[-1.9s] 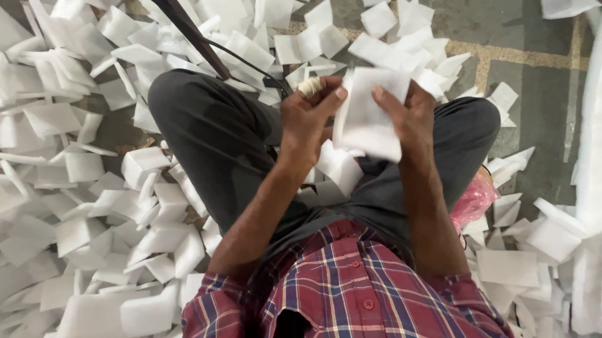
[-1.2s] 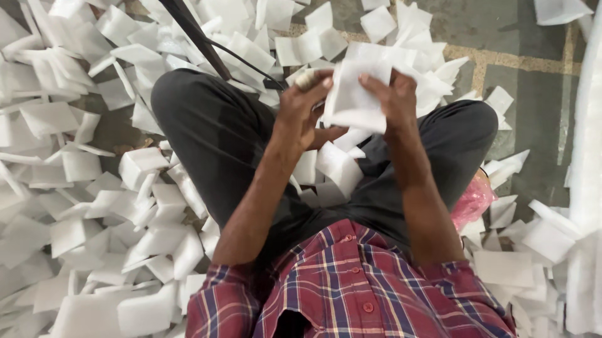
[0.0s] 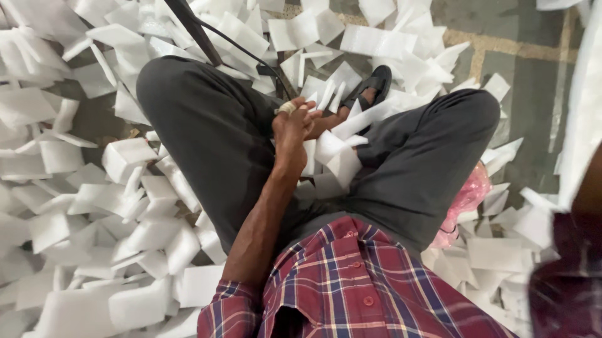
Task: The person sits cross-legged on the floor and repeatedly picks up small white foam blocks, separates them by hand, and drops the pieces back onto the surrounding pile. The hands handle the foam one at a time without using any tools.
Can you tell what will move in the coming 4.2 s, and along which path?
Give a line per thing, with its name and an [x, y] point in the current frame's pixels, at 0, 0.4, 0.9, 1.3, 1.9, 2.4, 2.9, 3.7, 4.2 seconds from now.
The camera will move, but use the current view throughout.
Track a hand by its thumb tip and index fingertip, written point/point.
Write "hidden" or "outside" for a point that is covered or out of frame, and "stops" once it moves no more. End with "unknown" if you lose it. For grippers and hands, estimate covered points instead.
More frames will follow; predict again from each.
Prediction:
triangular white foam piece: [337, 97] [337, 97] [337, 97] [345, 98] [289, 97] [208, 52] [184, 49] [319, 89] [442, 73]
L-shaped white foam piece: [293, 32] [293, 32] [293, 32] [293, 32] [293, 32] [276, 24] outside [361, 109] [436, 61]
left hand: [305, 108]/[306, 99] [284, 99]/[285, 90] [283, 98]/[283, 88] [335, 113]/[324, 92] [295, 95]/[294, 92] [283, 84]/[285, 84] [277, 80]/[281, 85] [323, 97]/[329, 115] [362, 51]/[368, 59]
right hand: [448, 97]/[439, 86] [373, 70]/[371, 49] [338, 101]/[337, 94] [342, 112]/[341, 106] [324, 97]/[318, 101] [291, 35]/[294, 22] outside [383, 117]/[400, 93] [453, 69]/[463, 36]

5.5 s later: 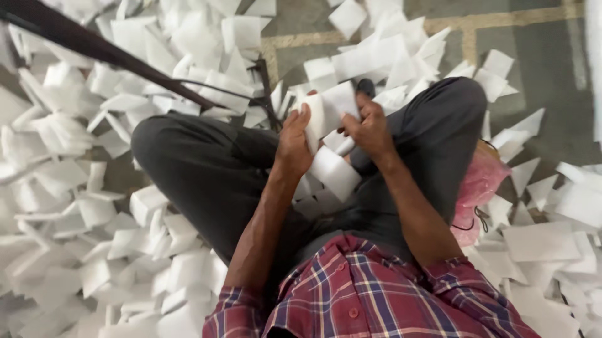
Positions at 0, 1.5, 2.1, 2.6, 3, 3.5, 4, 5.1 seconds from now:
triangular white foam piece: [311, 120] [303, 117] [297, 106] [321, 103] [326, 105] [322, 105] [316, 103] hidden
L-shaped white foam piece: [338, 105] [348, 90] [359, 92] [339, 102] [348, 104] [345, 104] [338, 103] [320, 79]
left hand: [304, 108]/[313, 97] [338, 127]/[316, 79] [303, 109]/[306, 91] [317, 117]/[320, 89] [327, 113]/[320, 96] [327, 114]/[314, 86] [319, 111]/[308, 82] [311, 114]/[288, 75]
right hand: [342, 114]/[339, 106] [404, 84]/[391, 58] [372, 93]/[383, 73] [350, 105]/[355, 80] [347, 108]/[364, 72] [345, 110]/[361, 70] [338, 108]/[354, 68] [313, 84]/[327, 46]

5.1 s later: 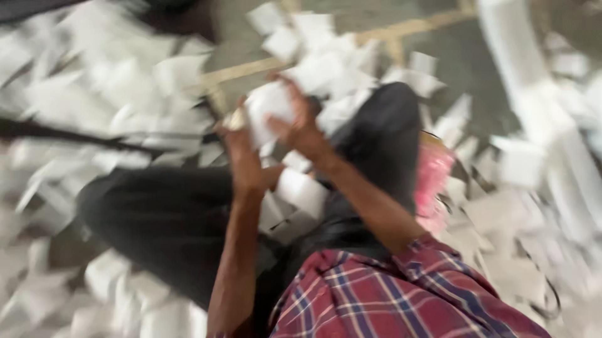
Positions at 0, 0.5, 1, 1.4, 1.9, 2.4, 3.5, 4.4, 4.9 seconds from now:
triangular white foam piece: hidden hidden hidden [293, 178] [284, 188] [293, 199] [227, 94] [282, 155] [282, 159]
L-shaped white foam piece: [269, 111] [287, 147] [320, 155] [320, 167] [316, 173] [323, 189] [276, 82] [308, 145] [306, 151]
left hand: [266, 146]/[236, 107] [258, 148]/[268, 131] [273, 161]/[284, 136] [306, 207]/[279, 150] [297, 203]/[288, 173] [290, 187]/[297, 176] [206, 67]/[219, 65] [269, 133]/[276, 121] [275, 132]/[285, 128]
right hand: [263, 114]/[271, 75] [289, 151]/[297, 120] [319, 163]/[327, 128] [321, 172]/[325, 124] [349, 165]/[325, 131] [319, 175]/[325, 162] unknown

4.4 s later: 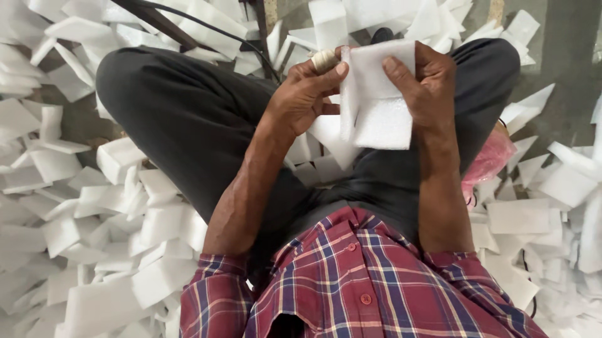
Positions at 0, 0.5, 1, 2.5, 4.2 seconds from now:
triangular white foam piece: [348, 99] [341, 103] [349, 70] [352, 92] [287, 41]
L-shaped white foam piece: [384, 96] [373, 102] [381, 91] [540, 84] hidden
L-shaped white foam piece: [329, 24] [329, 24] [329, 24] [329, 24] [342, 21]
left hand: [343, 67]/[353, 54] [344, 67]/[355, 66] [358, 97]/[356, 87] [339, 65]/[382, 85] [284, 40]/[287, 30]
right hand: [386, 61]/[382, 54] [364, 75]/[363, 64] [383, 56]/[380, 52] [550, 90]/[552, 91] [398, 8]/outside

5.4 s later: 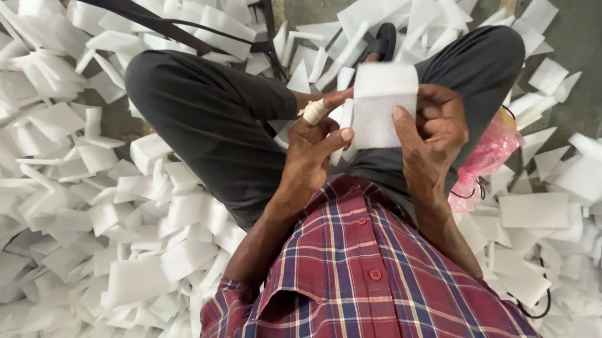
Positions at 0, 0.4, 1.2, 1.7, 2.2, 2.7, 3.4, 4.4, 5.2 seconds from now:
triangular white foam piece: [347, 117] [344, 111] [337, 104] [333, 95] [326, 108] [319, 89] hidden hidden hidden
L-shaped white foam piece: [385, 105] [381, 118] [374, 100] [363, 105] [356, 102] [348, 85] outside [315, 94] [326, 116]
left hand: [350, 132]/[345, 98] [356, 129]/[343, 91] [343, 121]/[335, 85] [339, 118]/[324, 76] [285, 112]/[321, 71] [247, 99]/[318, 46] outside [307, 89]/[298, 66] [311, 139]/[297, 107]
right hand: [400, 110]/[419, 89] [400, 115]/[414, 83] [361, 120]/[388, 86] [350, 122]/[375, 78] [340, 128]/[364, 70] [337, 105]/[356, 45] outside [295, 107]/[319, 75] [331, 125]/[336, 90]

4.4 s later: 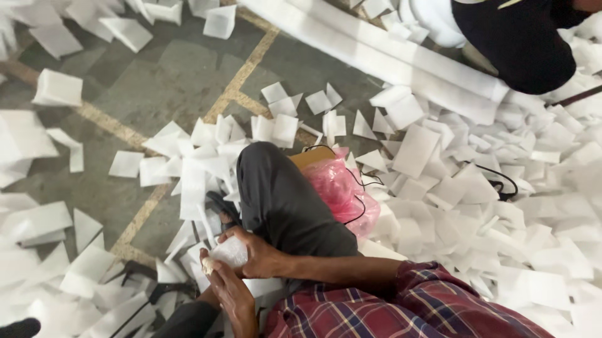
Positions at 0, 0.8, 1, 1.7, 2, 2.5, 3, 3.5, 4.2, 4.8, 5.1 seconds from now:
triangular white foam piece: hidden hidden hidden [232, 253] [229, 257] [251, 268] [234, 266] [214, 276] [187, 282] [163, 263] [214, 249]
L-shaped white foam piece: [229, 253] [245, 261] [262, 223] [248, 228] [247, 237] [269, 249] [248, 243] [232, 250] [201, 246] [176, 235] [231, 233]
left hand: [216, 264]/[203, 251] [256, 281]/[227, 273] [251, 278]/[240, 255] [251, 268]/[217, 241] [251, 263]/[223, 255] [250, 263]/[236, 248] [211, 256]/[210, 243] [191, 265]/[187, 249] [154, 275]/[153, 261] [129, 253]/[131, 237] [194, 248]/[191, 236]
right hand: [226, 274]/[221, 239] [247, 270]/[233, 244] [270, 236]/[250, 206] [257, 238]/[239, 194] [255, 237]/[237, 201] [270, 239]/[261, 221] [213, 237]/[215, 231] [191, 246]/[194, 242] [159, 235]/[164, 232] [135, 223]/[140, 221] [196, 219]/[197, 216]

